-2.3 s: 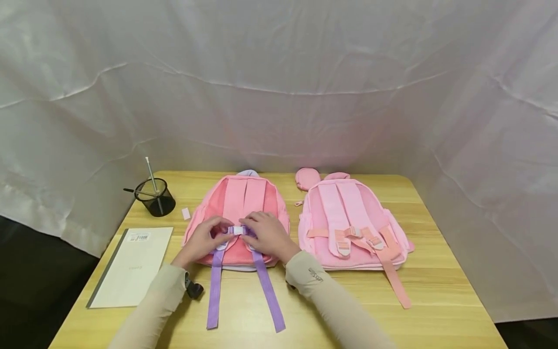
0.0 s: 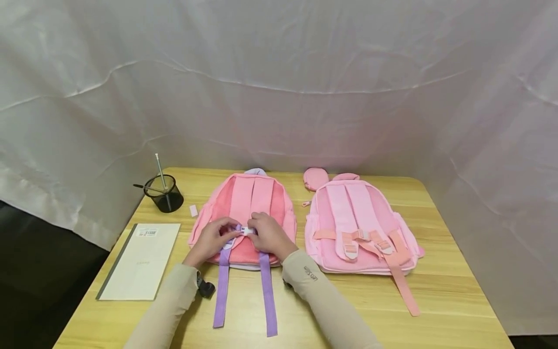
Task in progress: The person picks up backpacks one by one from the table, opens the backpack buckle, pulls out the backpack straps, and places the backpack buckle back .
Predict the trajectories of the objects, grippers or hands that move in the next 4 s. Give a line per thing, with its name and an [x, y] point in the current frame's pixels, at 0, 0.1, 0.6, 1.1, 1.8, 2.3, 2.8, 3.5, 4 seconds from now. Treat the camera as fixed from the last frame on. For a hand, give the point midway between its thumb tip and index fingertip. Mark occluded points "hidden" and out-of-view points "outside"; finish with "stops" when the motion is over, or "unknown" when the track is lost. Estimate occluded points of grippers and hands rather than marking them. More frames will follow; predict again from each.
right hand: [251, 234] [252, 233] [252, 230] [253, 227] [255, 225] [258, 224] [259, 224] [245, 226] [246, 229]

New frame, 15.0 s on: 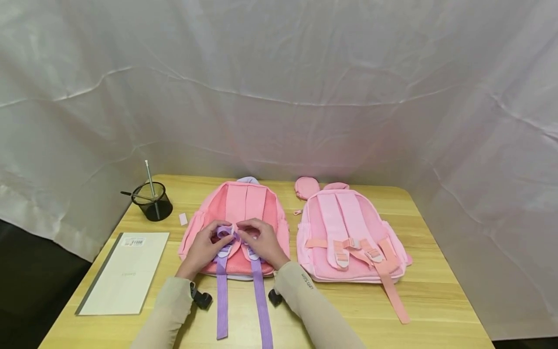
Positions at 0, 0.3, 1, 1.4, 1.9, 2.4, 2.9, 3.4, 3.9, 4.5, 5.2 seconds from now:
left hand: [234, 231] [236, 232] [225, 231] [233, 239] [235, 240] stops

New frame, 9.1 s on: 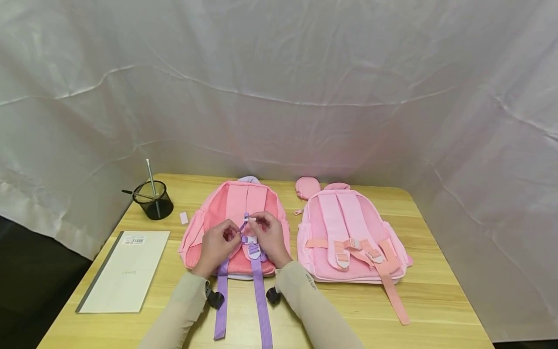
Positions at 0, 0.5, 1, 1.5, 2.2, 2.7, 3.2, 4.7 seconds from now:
right hand: [252, 218] [251, 218] [252, 218] [254, 214] [256, 212] [263, 210] [266, 211] [275, 217]

